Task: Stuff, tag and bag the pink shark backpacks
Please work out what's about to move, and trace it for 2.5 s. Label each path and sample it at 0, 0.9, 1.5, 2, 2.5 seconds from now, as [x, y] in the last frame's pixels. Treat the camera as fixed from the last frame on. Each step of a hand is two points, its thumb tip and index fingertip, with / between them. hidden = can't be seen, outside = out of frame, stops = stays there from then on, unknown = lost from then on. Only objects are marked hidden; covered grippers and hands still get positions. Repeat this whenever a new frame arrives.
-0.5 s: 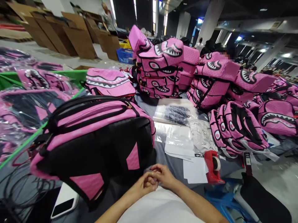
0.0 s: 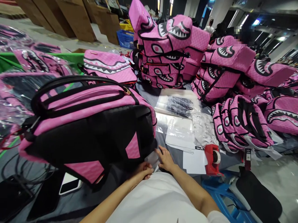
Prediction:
translucent white wrapping sheet: [153, 161] [159, 158] [147, 162] [118, 164] [88, 106]
left hand: [156, 168]/[150, 168] [159, 164]/[161, 157] [147, 163]/[149, 161] [38, 166]/[75, 158] outside/[36, 90]
right hand: [158, 166]/[155, 151] [161, 160]/[158, 161] [166, 147]/[166, 150] [138, 129]/[146, 126] [81, 69]/[107, 76]

